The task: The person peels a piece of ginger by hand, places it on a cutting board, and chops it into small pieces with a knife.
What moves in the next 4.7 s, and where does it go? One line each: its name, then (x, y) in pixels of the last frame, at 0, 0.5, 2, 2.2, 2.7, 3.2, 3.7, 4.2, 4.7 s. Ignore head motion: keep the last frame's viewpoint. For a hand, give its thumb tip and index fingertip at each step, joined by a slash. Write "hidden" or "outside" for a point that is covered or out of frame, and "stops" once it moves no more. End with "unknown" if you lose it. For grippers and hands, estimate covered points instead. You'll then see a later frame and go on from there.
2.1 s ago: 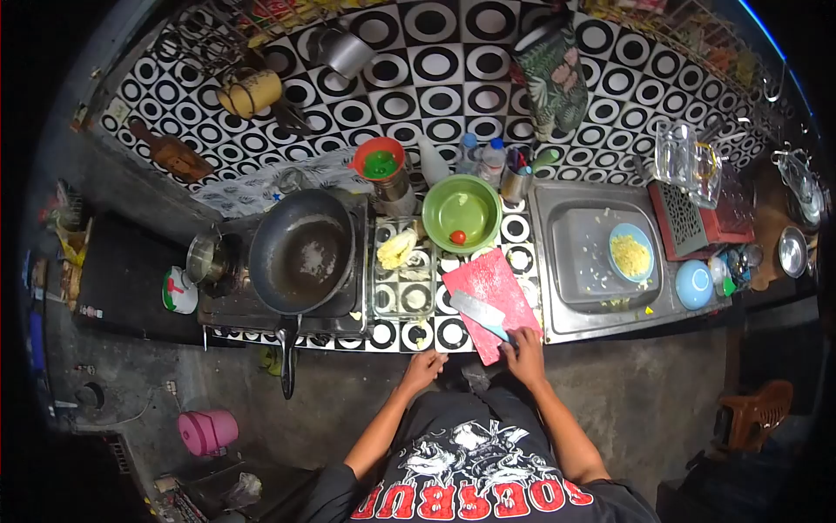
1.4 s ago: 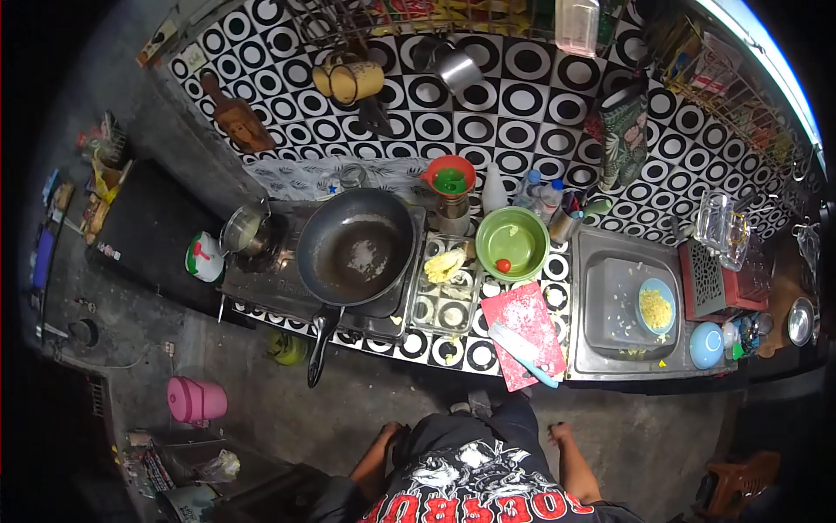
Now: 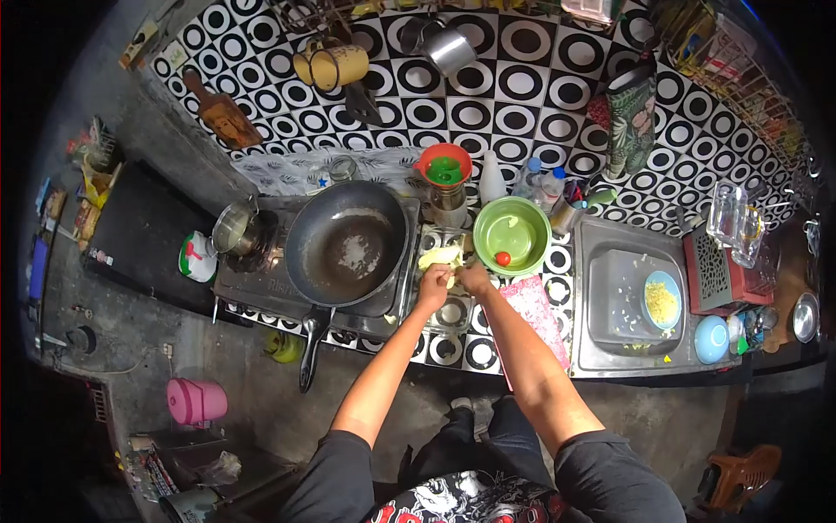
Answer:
pale yellow vegetable chunk: (440, 258) (462, 252) (457, 311) (458, 311) (463, 328) (449, 304) (438, 266) (447, 247) (447, 247)
thin pale ginger piece: hidden hidden hidden hidden (500, 313) (473, 309) (456, 271) (449, 294) (450, 290)
left hand: (448, 274)/(449, 270) (467, 264)/(455, 247) (449, 325)/(448, 315) (453, 323)/(450, 312) (470, 334)/(463, 323) (450, 297)/(440, 289) (441, 270)/(446, 271) (427, 305)/(429, 291) (433, 314)/(440, 299)
right hand: (454, 266)/(459, 275) (484, 265)/(487, 263) (501, 297)/(496, 301) (493, 306)/(489, 303) (495, 314)/(490, 307) (469, 310)/(464, 299) (453, 282)/(457, 258) (458, 323)/(455, 308) (454, 314)/(445, 293)

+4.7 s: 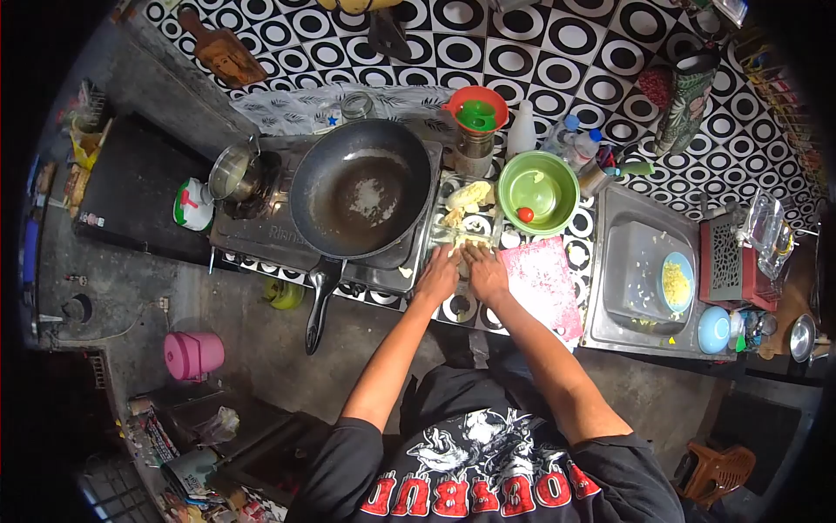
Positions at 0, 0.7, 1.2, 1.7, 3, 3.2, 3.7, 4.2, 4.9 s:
thin pale ginger piece: (469, 243) (461, 262) (462, 264) (464, 253) (467, 248) (478, 243) (499, 257) (564, 267) (572, 249)
left hand: (450, 268)/(458, 252) (447, 254)/(451, 251) (450, 260)/(455, 259) (450, 261)/(452, 247) (463, 242)/(461, 237) (469, 243)/(464, 237) (483, 252)/(482, 244) (550, 277)/(546, 271) (574, 270)/(569, 259)
right hand: (472, 270)/(463, 246) (474, 273)/(475, 272) (473, 272)/(472, 272) (476, 264)/(472, 253) (477, 245)/(479, 240) (486, 243)/(490, 237) (527, 250)/(529, 245) (584, 283)/(586, 287) (591, 293)/(593, 274)

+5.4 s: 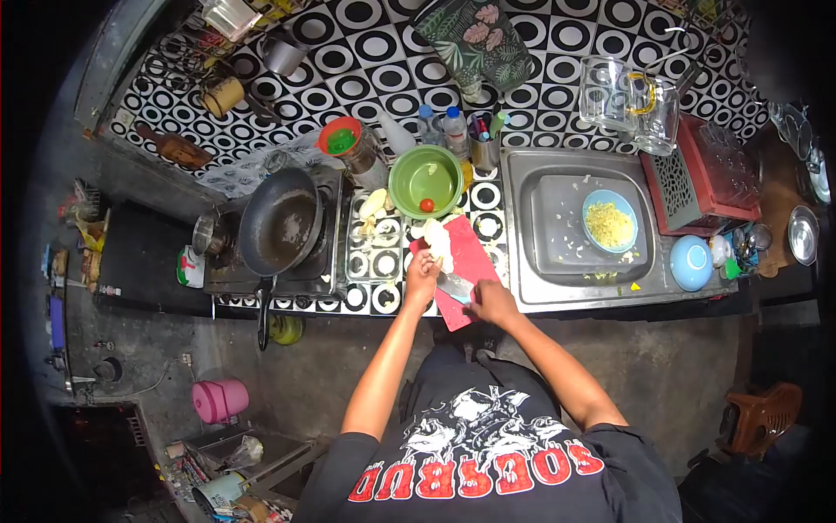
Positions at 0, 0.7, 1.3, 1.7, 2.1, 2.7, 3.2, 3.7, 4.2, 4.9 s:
kitchen knife with light blue handle: (462, 292) (486, 277) (476, 279) (468, 277) (468, 290) (460, 277) stops
thin pale ginger piece: (438, 243) (446, 273) (448, 275) (447, 272) stops
left hand: (441, 259)/(436, 251) (449, 282)/(443, 280) (455, 290)/(447, 271) (458, 288)/(448, 270) (456, 285)/(445, 267) (455, 287)/(445, 269) (455, 284)/(443, 267) (447, 286)/(441, 272) stops
right hand: (471, 300)/(479, 294) (498, 294)/(504, 296) (488, 299)/(496, 293) (485, 309)/(484, 282) (493, 324)/(480, 292) (481, 309)/(471, 280) (483, 312)/(476, 287) (471, 311)/(467, 286) stops

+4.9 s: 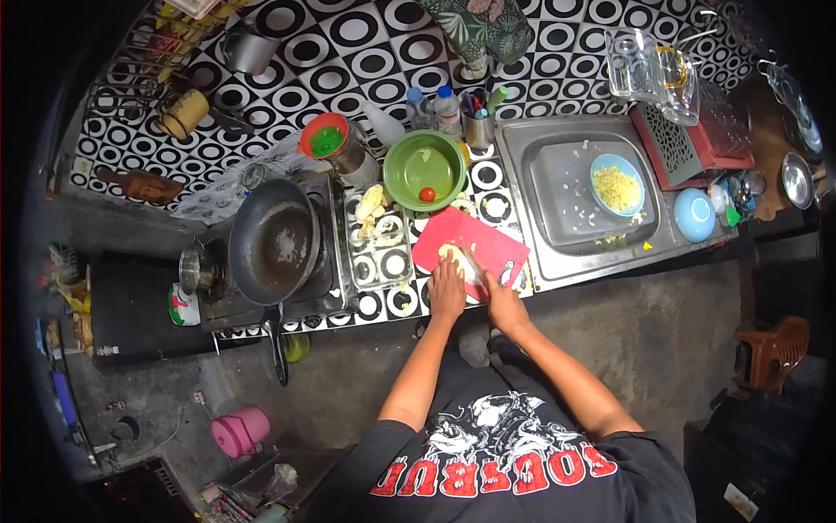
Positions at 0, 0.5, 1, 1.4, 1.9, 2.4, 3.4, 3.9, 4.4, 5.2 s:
right hand: (493, 295)/(486, 270) (509, 307)/(498, 280) (502, 304)/(493, 277) (504, 291)/(501, 272) (509, 317)/(494, 289) (506, 317)/(492, 288) (499, 297)/(487, 264) (486, 290)/(478, 266) (508, 307)/(492, 279) (515, 314)/(498, 281)

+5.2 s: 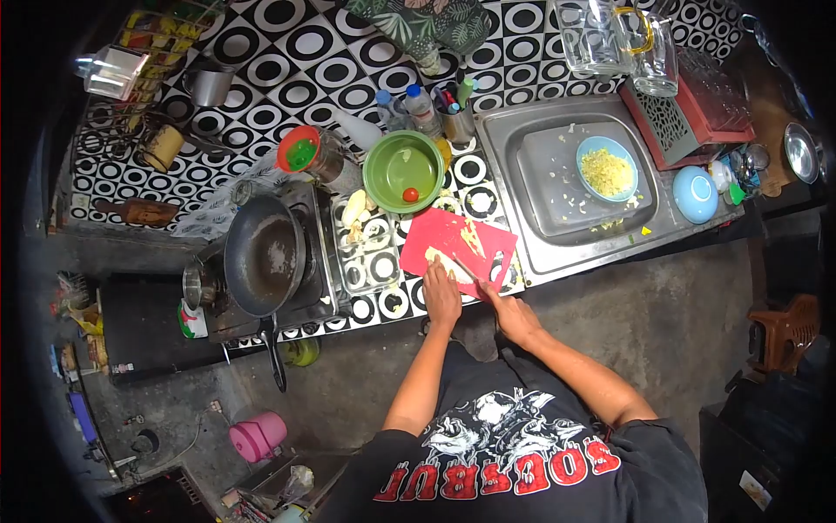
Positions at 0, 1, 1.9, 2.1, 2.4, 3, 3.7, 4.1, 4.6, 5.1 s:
kitchen knife with light blue handle: (470, 275) (470, 276) (448, 255) (467, 280) (469, 279) (444, 258) (457, 267) (468, 275) (488, 288) (457, 261)
right hand: (504, 311)/(484, 279) (507, 310)/(483, 282) (475, 288)/(459, 260) (503, 314)/(483, 287) (486, 293)/(500, 302) (460, 270)/(473, 289) (469, 286)/(485, 301) (486, 290)/(501, 305) (512, 302)/(529, 317) (471, 269)/(485, 284)

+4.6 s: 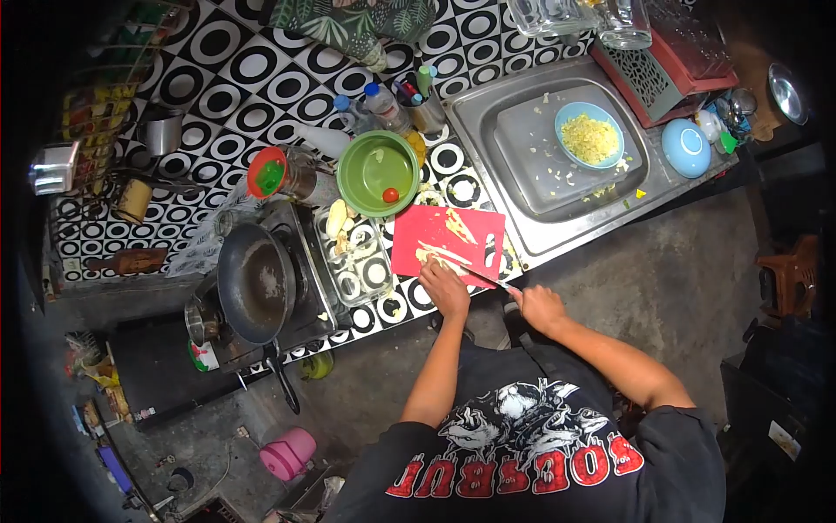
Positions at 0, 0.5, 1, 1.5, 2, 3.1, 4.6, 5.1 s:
kitchen knife with light blue handle: (483, 278) (448, 255) (460, 254) (482, 250) (489, 253) (479, 260) (444, 248) (437, 243)
thin pale ginger piece: (438, 260) (439, 263) (443, 264) (443, 267) (419, 255) (438, 248) (434, 251) (431, 251)
left hand: (446, 267)/(435, 258) (447, 269)/(433, 257) (447, 267)/(428, 253) (453, 275)/(451, 257) (424, 250)/(420, 253) (443, 254)/(439, 261) stops
right hand: (510, 290)/(530, 302) (463, 261)/(481, 274) (476, 259)/(497, 275) (506, 258)/(516, 275) (516, 260)/(524, 277) (495, 268)/(507, 283) (457, 257)/(473, 275) (456, 250)/(469, 269)

